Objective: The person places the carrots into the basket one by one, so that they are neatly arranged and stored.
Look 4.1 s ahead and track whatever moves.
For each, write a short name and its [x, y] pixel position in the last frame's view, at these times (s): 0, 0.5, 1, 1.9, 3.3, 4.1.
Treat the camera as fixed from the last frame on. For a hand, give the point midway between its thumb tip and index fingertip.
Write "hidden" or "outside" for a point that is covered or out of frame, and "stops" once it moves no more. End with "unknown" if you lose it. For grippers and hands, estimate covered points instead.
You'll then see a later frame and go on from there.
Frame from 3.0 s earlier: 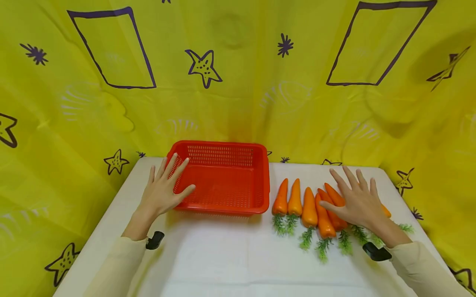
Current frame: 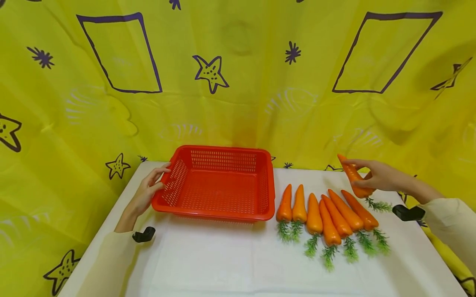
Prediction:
orange carrot with green leaves: [356, 179] [316, 163] [262, 158] [198, 178] [186, 188] [187, 186]
right hand: [352, 174] [314, 158] [259, 153] [196, 174] [189, 183] [221, 171]

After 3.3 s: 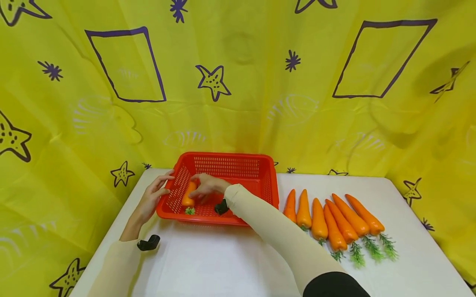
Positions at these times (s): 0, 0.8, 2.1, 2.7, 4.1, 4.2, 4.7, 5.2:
orange carrot with green leaves: [366, 215] [366, 215] [366, 215] [366, 215] [366, 215] [366, 215] [366, 214] [374, 204]
right hand: [192, 189] [224, 177] [343, 173] [365, 186] [363, 210] [364, 210] [363, 210] [368, 200]

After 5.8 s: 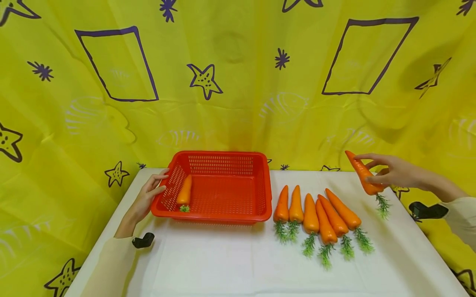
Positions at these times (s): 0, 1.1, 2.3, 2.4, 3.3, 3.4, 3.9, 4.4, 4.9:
orange carrot with green leaves: [365, 175] [288, 158] [209, 188] [207, 188] [195, 191] stops
right hand: [363, 170] [287, 152] [206, 182] [204, 183] [195, 187] [195, 187] [195, 187] [199, 189] [210, 185]

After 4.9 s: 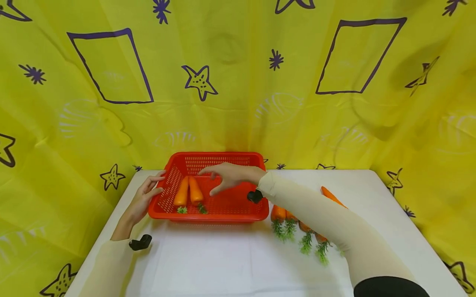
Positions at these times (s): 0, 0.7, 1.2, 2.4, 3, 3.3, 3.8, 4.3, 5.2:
orange carrot with green leaves: [335, 201] [335, 201] [335, 201] [335, 201] [335, 201] [335, 201] [337, 206] [336, 206] [342, 189]
right hand: [207, 185] [255, 176] [303, 177] [336, 190] [337, 201] [336, 203] [335, 203] [335, 203] [342, 182]

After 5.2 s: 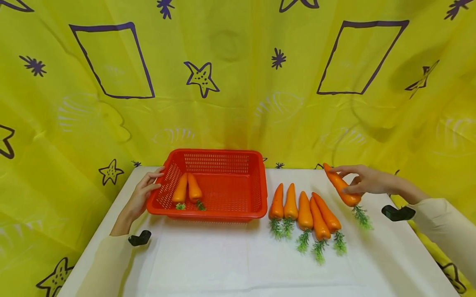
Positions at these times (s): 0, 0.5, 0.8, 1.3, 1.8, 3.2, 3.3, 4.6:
orange carrot with green leaves: [342, 187] [331, 179] [310, 170] [269, 163] [234, 166] [204, 188] stops
right hand: [340, 182] [327, 174] [308, 167] [266, 159] [230, 164] [200, 184] stops

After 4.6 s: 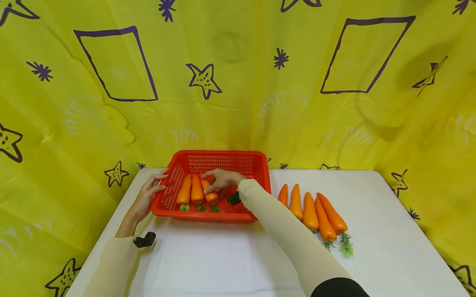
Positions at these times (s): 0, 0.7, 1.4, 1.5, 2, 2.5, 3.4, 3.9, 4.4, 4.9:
right hand: [205, 187] [216, 184] [241, 168] [247, 167] [280, 165] [307, 174] [326, 187] [329, 194] [331, 203] [331, 208]

